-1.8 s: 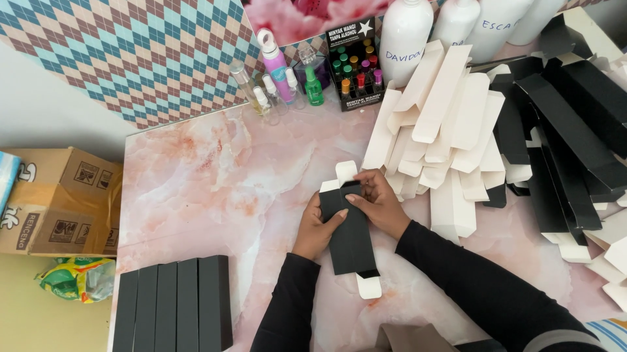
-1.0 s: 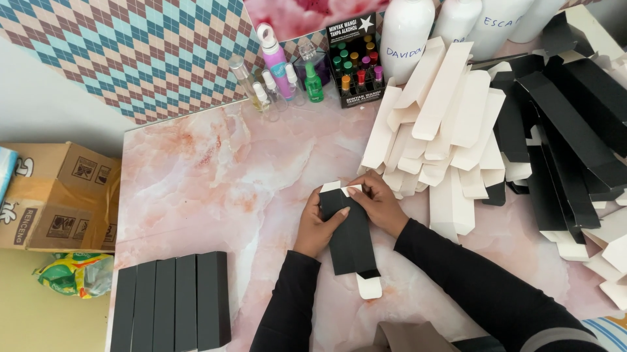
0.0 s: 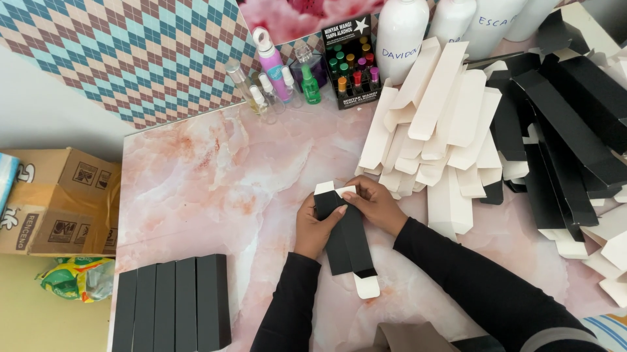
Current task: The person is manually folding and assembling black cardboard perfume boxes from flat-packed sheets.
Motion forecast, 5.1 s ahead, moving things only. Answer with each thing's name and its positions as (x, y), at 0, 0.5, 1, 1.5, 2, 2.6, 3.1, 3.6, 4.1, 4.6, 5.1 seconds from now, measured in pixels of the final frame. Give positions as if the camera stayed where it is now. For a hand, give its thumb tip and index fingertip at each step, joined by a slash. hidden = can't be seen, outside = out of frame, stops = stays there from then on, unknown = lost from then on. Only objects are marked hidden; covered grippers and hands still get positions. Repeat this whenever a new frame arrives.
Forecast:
black cardboard perfume box: (344, 233) (348, 235) (349, 236) (340, 225) (332, 236) (340, 210) (338, 204) (355, 210) (340, 229) (347, 225) (351, 228)
left hand: (345, 206)/(336, 191) (335, 201)/(322, 181) (328, 196)/(329, 198) (296, 190)/(305, 199) (302, 192)/(304, 174) (328, 197)/(317, 175) (317, 194)/(294, 172) (308, 195)/(313, 172) (336, 207)/(329, 184) (334, 194)/(336, 182) (340, 204)/(304, 174)
right hand: (344, 192)/(341, 189) (346, 192)/(341, 191) (347, 192)/(341, 189) (346, 201)/(344, 192) (338, 217)/(334, 209) (354, 184)/(355, 183) (337, 215)/(333, 188) (357, 194)/(355, 163) (347, 199)/(342, 176) (348, 193)/(349, 199) (352, 190)/(362, 199)

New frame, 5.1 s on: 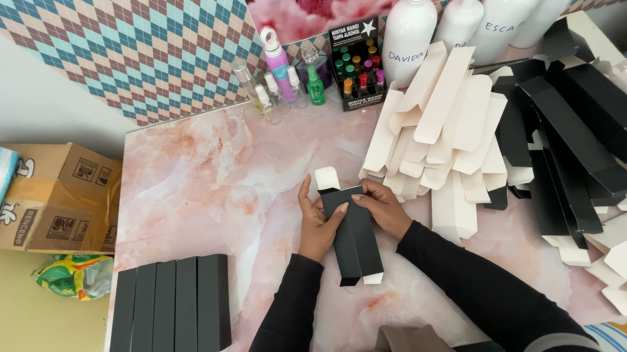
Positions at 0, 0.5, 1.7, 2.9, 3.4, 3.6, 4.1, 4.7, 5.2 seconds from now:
black cardboard perfume box: (353, 232) (360, 233) (365, 231) (362, 232) (333, 189) (328, 189) (348, 199) (349, 210) (350, 213)
left hand: (342, 208)/(307, 177) (327, 197)/(333, 196) (338, 199)/(340, 188) (338, 201)/(331, 186) (326, 199)/(307, 177) (347, 210)/(312, 177) (354, 217)/(334, 188) (358, 227)/(349, 209) (363, 228)/(336, 212)
right hand: (355, 194)/(364, 203) (359, 191)/(368, 200) (351, 195)/(361, 190) (350, 196)/(360, 192) (357, 194)/(350, 178) (345, 212)/(347, 193) (363, 216)/(363, 186) (363, 223)/(357, 205) (360, 222)/(357, 217)

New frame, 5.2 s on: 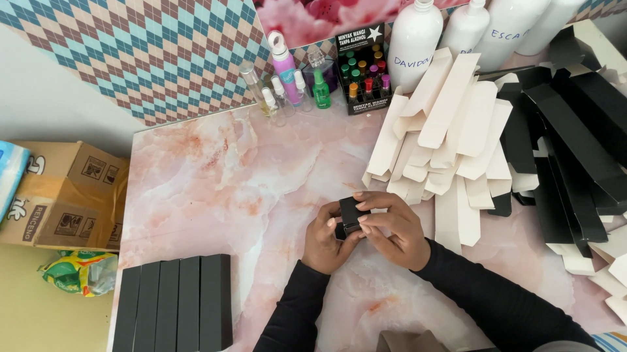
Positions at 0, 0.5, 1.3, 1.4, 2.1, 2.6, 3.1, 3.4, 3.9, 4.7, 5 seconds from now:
black cardboard perfume box: (353, 215) (353, 215) (316, 202) (323, 206) (355, 227) (356, 233) (356, 231) (347, 229) (348, 228) (348, 216) (347, 216)
left hand: (366, 231)/(340, 214) (359, 230)/(350, 221) (324, 210)/(262, 204) (335, 218)/(289, 199) (368, 245)/(349, 229) (373, 247)/(348, 230) (369, 245)/(357, 241) (345, 235)/(321, 211) (330, 204)/(318, 180) (341, 209)/(337, 187) (335, 207)/(330, 185)
right hand: (363, 224)/(360, 220) (359, 228)/(355, 220) (338, 234)/(342, 203) (339, 223)/(336, 197) (363, 246)/(357, 227) (362, 247)/(372, 234) (361, 246)/(357, 238) (356, 251)/(368, 216) (344, 218)/(352, 174) (345, 225)/(366, 165) (362, 203)/(365, 169)

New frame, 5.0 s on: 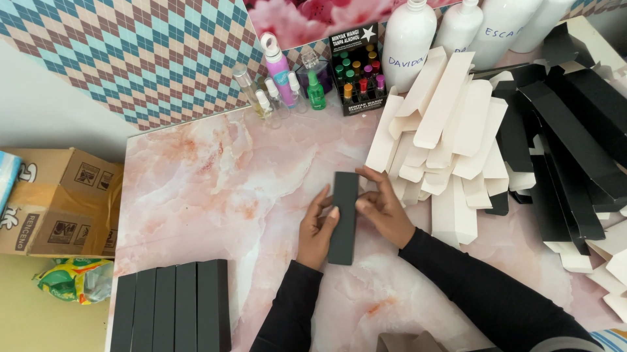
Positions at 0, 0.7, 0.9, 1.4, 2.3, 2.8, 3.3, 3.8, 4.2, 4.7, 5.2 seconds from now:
black cardboard perfume box: (344, 218) (327, 203) (336, 192) (333, 194) (353, 218) (350, 220) (351, 225) (349, 216) stops
left hand: (332, 210)/(327, 187) (312, 203)/(297, 182) (312, 203)/(319, 182) (317, 203)/(321, 181) (347, 231)/(355, 203) (351, 226)/(346, 188) (339, 217)/(351, 202) (343, 220)/(344, 192) (337, 213)/(349, 200) (347, 224)/(345, 191) (337, 207)/(346, 194)
right hand: (359, 205)/(362, 171) (332, 249)/(330, 210) (335, 238)/(327, 218) (341, 234)/(332, 201) (351, 225)/(375, 174) (368, 192)/(366, 174) (356, 211)/(367, 179) (363, 202)/(379, 165) (357, 211)/(376, 168) (354, 208)/(371, 165) (365, 192)/(366, 174)

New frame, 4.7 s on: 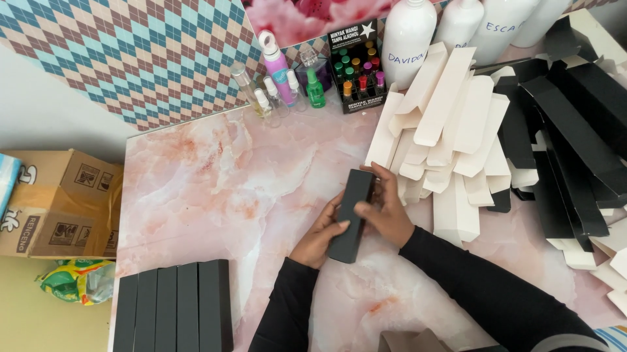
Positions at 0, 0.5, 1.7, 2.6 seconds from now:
black cardboard perfume box: (351, 216) (350, 220) (351, 210) (327, 250)
left hand: (347, 223)/(345, 190) (337, 206)/(347, 193) (321, 205)/(335, 189) (327, 299)/(317, 282)
right hand: (355, 207)/(372, 164) (366, 190)/(367, 173) (374, 186)/(375, 169) (336, 225)/(334, 207)

